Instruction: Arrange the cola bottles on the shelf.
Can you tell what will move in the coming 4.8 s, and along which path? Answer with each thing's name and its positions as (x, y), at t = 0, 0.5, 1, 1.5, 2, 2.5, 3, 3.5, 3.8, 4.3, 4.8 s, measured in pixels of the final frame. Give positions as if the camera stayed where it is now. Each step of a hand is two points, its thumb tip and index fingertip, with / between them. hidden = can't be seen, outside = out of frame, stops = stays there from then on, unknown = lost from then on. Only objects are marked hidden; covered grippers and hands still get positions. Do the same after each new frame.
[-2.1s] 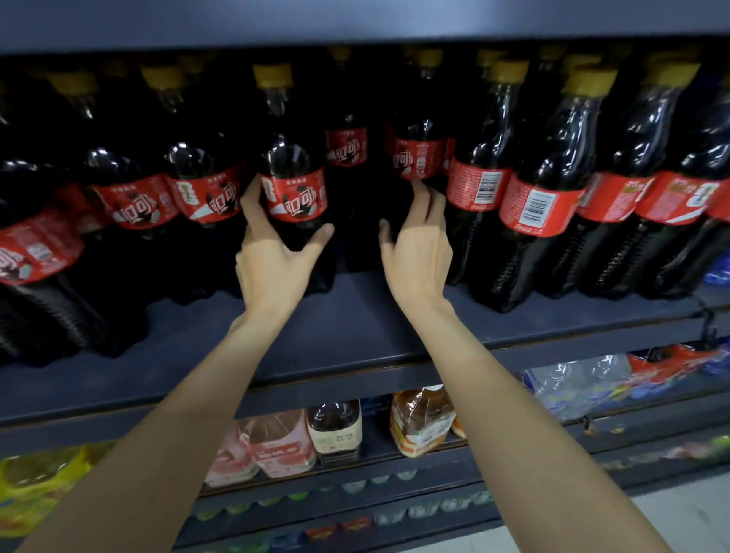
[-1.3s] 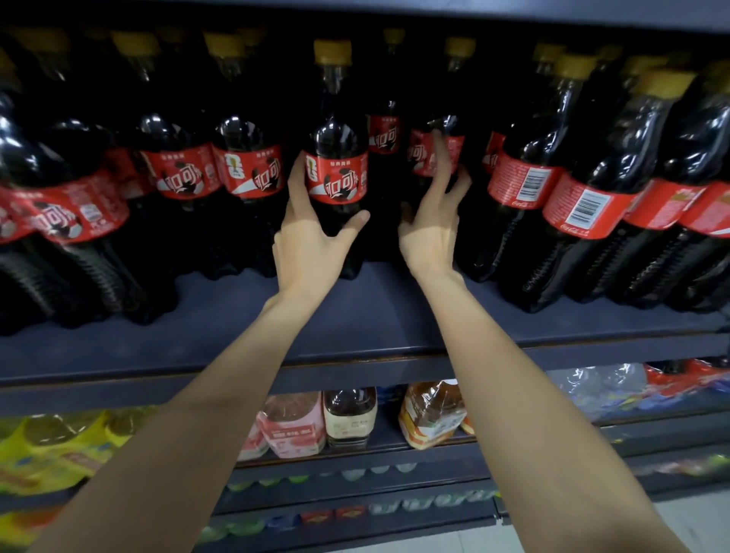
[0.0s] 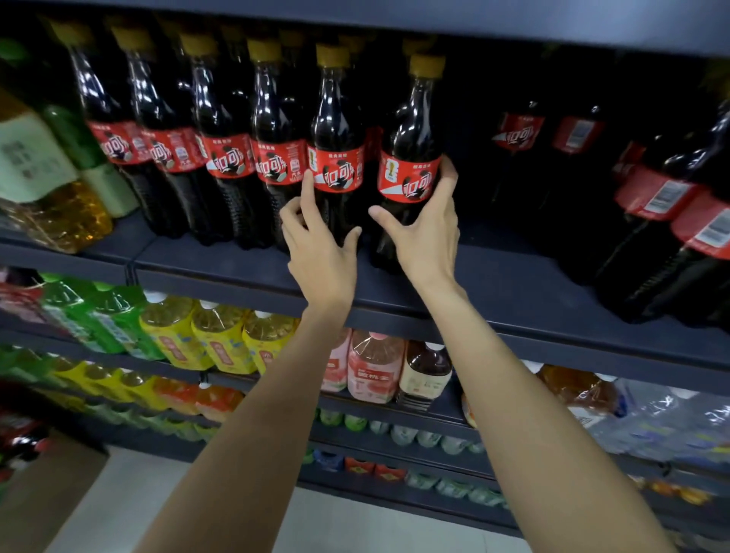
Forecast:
yellow-capped cola bottle: (407, 177) (393, 174) stops
yellow-capped cola bottle: (518, 135) (518, 135) (518, 135) (518, 135) (478, 128) (472, 126) (469, 124) (465, 122) (462, 119) (462, 121) (498, 117)
yellow-capped cola bottle: (576, 137) (576, 137) (576, 137) (576, 137) (557, 135) (523, 132) (520, 132) (510, 123) (501, 124) (501, 125) (508, 126)
left hand: (355, 227)/(305, 176) (346, 239)/(304, 174) (420, 250)/(413, 206) (501, 187)/(469, 150) (478, 169)/(449, 120) (471, 171)/(448, 122) (460, 187)/(447, 132) (450, 175)/(442, 129) (448, 179)/(451, 129) (456, 183)/(457, 123) (594, 226)/(592, 184)
right hand: (371, 208)/(438, 160) (379, 223)/(424, 158) (453, 229)/(454, 206) (532, 197)/(551, 161) (524, 173)/(527, 136) (490, 159)/(539, 141) (493, 166)/(542, 133) (477, 156)/(528, 127) (472, 163)/(522, 125) (477, 173)/(523, 126) (676, 260)/(682, 241)

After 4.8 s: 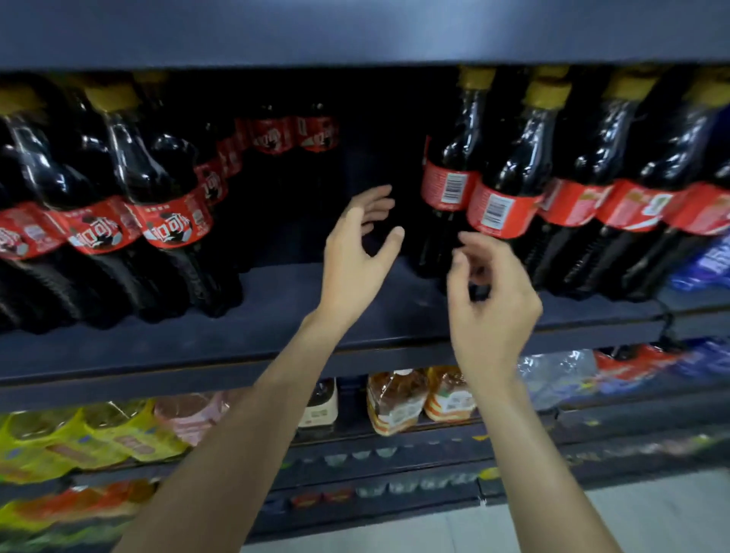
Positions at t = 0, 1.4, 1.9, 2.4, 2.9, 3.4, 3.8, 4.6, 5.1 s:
yellow-capped cola bottle: (448, 186) (296, 206) (292, 198) (279, 153) (280, 160) (267, 159) stops
yellow-capped cola bottle: (502, 209) (397, 204) (390, 198) (343, 141) (337, 150) (316, 151) stops
yellow-capped cola bottle: (443, 150) (443, 150) (443, 150) (443, 150) (443, 150) (443, 150) (443, 150) (440, 159) (442, 186)
left hand: (400, 229)/(388, 187) (333, 243)/(261, 185) (331, 236)/(257, 185) (300, 187)/(244, 139) (304, 196)/(255, 127) (289, 201)/(243, 142) (305, 215)/(289, 180) (458, 203)/(419, 142) (468, 224)/(424, 162)
right hand: (463, 251)/(466, 232) (371, 257)/(427, 188) (365, 253)/(413, 192) (322, 186)/(367, 140) (319, 200)/(357, 148) (301, 203)/(338, 150) (326, 229)/(349, 175) (515, 243)/(542, 215) (522, 234)/(591, 218)

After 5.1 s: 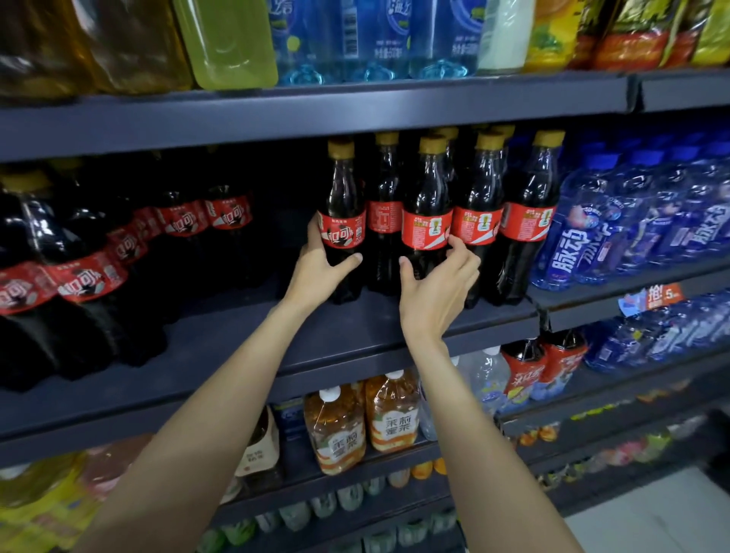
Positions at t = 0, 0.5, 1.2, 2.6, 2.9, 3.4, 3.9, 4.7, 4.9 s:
yellow-capped cola bottle: (342, 228) (249, 252) (178, 238) (167, 238) (167, 238) hidden hidden hidden hidden
yellow-capped cola bottle: (427, 229) (348, 242) (230, 231) (221, 230) (221, 230) hidden hidden hidden hidden
yellow-capped cola bottle: (384, 216) (384, 216) (384, 216) (387, 215) (357, 234) (202, 271) (189, 262) (182, 264) (164, 264)
yellow-capped cola bottle: (477, 223) (477, 223) (477, 223) (474, 224) (460, 230) (289, 244) (264, 248) (251, 251) (225, 251)
left hand: (362, 255)/(322, 210) (277, 272)/(223, 240) (212, 273)/(145, 231) (423, 228)/(356, 203) (372, 255)/(331, 222) (228, 280)/(177, 251) (228, 270)/(149, 237) (199, 226)/(129, 200) (180, 228)/(104, 191)
right hand: (403, 257)/(451, 238) (323, 269)/(376, 232) (208, 261)/(264, 219) (450, 238)/(513, 210) (436, 242)/(490, 215) (253, 261)/(309, 230) (240, 268)/(283, 216) (228, 274)/(271, 220) (198, 277)/(247, 230)

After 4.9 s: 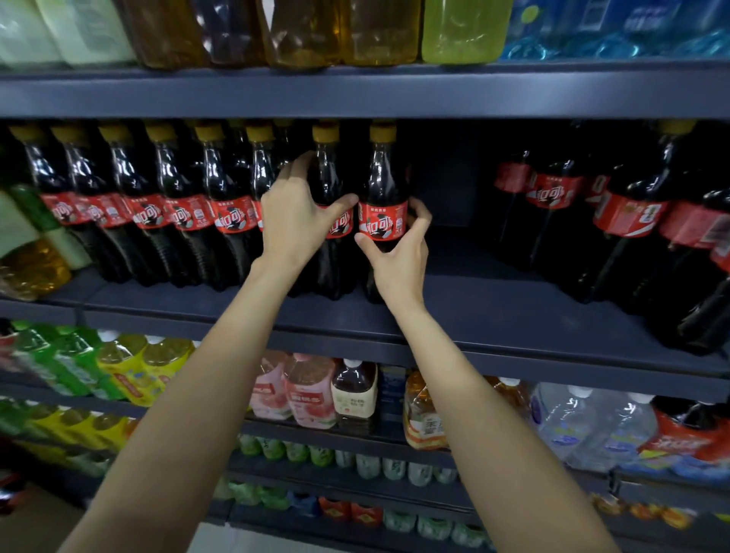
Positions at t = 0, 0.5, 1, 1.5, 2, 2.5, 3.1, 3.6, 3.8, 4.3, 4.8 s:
yellow-capped cola bottle: (512, 179) (512, 179) (512, 179) (512, 179) (502, 181) (474, 200) (468, 190) (448, 182) (449, 177) (441, 168) (435, 168)
yellow-capped cola bottle: (553, 190) (553, 190) (553, 190) (553, 190) (547, 192) (523, 194) (521, 195) (493, 181) (493, 175) (481, 169) (480, 170)
left hand: (356, 190)/(307, 148) (343, 199)/(291, 133) (345, 237)/(345, 214) (494, 217)/(478, 187) (510, 213)/(480, 161) (476, 232)/(449, 182) (483, 208)/(444, 183) (465, 209)/(426, 170) (463, 200)/(427, 169) (452, 192)/(422, 157) (442, 218)/(431, 162)
right hand: (357, 236)/(407, 202) (344, 236)/(400, 200) (415, 266)/(428, 229) (532, 240)/(569, 207) (520, 219)/(582, 178) (492, 227)/(555, 174) (496, 231)/(551, 175) (470, 212)/(512, 169) (470, 208)/(514, 164) (465, 199)/(507, 160) (464, 217)/(497, 163)

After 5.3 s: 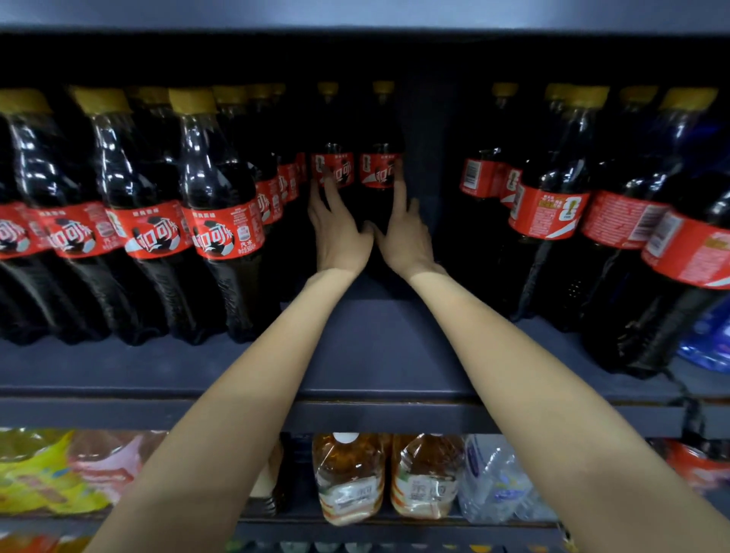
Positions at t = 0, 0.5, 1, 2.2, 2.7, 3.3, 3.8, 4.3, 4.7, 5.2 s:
yellow-capped cola bottle: (547, 212) (547, 212) (525, 227) (356, 212) (333, 183) (326, 185) (327, 180) (327, 180) (327, 180) hidden
yellow-capped cola bottle: (690, 250) (690, 250) (702, 254) (422, 213) (382, 183) (375, 183) (381, 179) (381, 179) (381, 179) hidden
yellow-capped cola bottle: (511, 187) (511, 187) (511, 187) (511, 187) (511, 187) (511, 187) (511, 187) (529, 193) (508, 208) (358, 213)
yellow-capped cola bottle: (622, 220) (622, 220) (622, 220) (622, 220) (622, 220) (622, 220) (622, 220) (618, 223) (626, 227) (476, 214)
left hand: (364, 223)/(325, 172) (552, 258)/(499, 184) (537, 264)/(486, 197) (380, 245)/(312, 185) (351, 209)/(304, 168) (344, 232)/(305, 174) (423, 232)/(409, 186) (551, 215)/(497, 165) (544, 228)/(476, 173) (390, 226)/(320, 181)
right hand: (370, 222)/(395, 169) (631, 279)/(648, 257) (645, 282)/outside (402, 250)/(454, 193) (365, 213)/(411, 172) (365, 225)/(403, 173) (446, 236)/(446, 206) (582, 253)/(665, 197) (587, 259)/(652, 214) (445, 242)/(505, 194)

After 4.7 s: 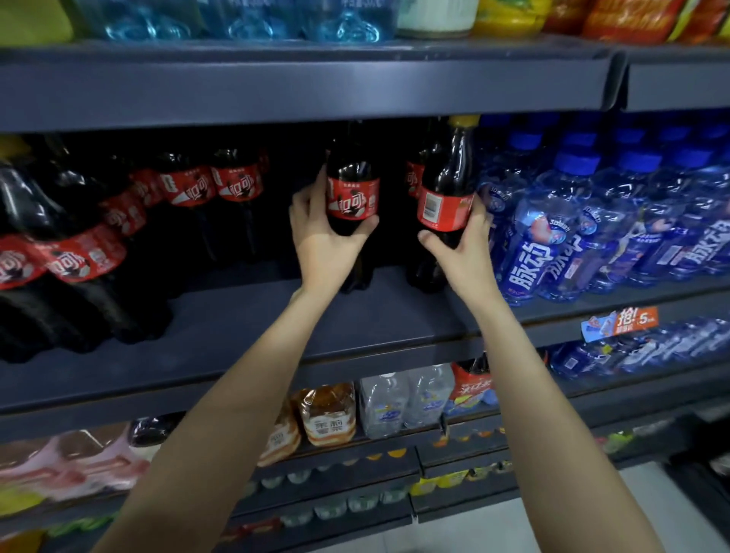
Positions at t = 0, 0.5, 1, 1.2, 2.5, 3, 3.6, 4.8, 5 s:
yellow-capped cola bottle: (352, 200) (218, 216) (176, 213) (181, 212) (169, 213) (169, 211) (169, 211) hidden hidden
yellow-capped cola bottle: (445, 208) (322, 210) (248, 202) (243, 205) (231, 205) (226, 205) (226, 205) (226, 205) hidden
yellow-capped cola bottle: (341, 166) (341, 166) (341, 166) (341, 166) (341, 166) (341, 166) (345, 176) (161, 263) (152, 256)
yellow-capped cola bottle: (415, 179) (415, 179) (415, 179) (415, 179) (415, 179) (415, 179) (419, 182) (258, 256) (235, 246)
left hand: (378, 217)/(324, 169) (251, 225)/(177, 190) (211, 224)/(133, 187) (214, 238)/(146, 183) (209, 269)/(160, 216) (337, 232)/(322, 204) (368, 202)/(319, 166) (195, 278)/(111, 244) (185, 269)/(96, 235)
right hand: (417, 236)/(465, 194) (298, 237)/(347, 189) (216, 228)/(275, 189) (223, 245)/(271, 190) (221, 258)/(264, 194) (383, 234)/(390, 223) (396, 219)/(447, 162) (230, 298)/(281, 235) (197, 282)/(264, 230)

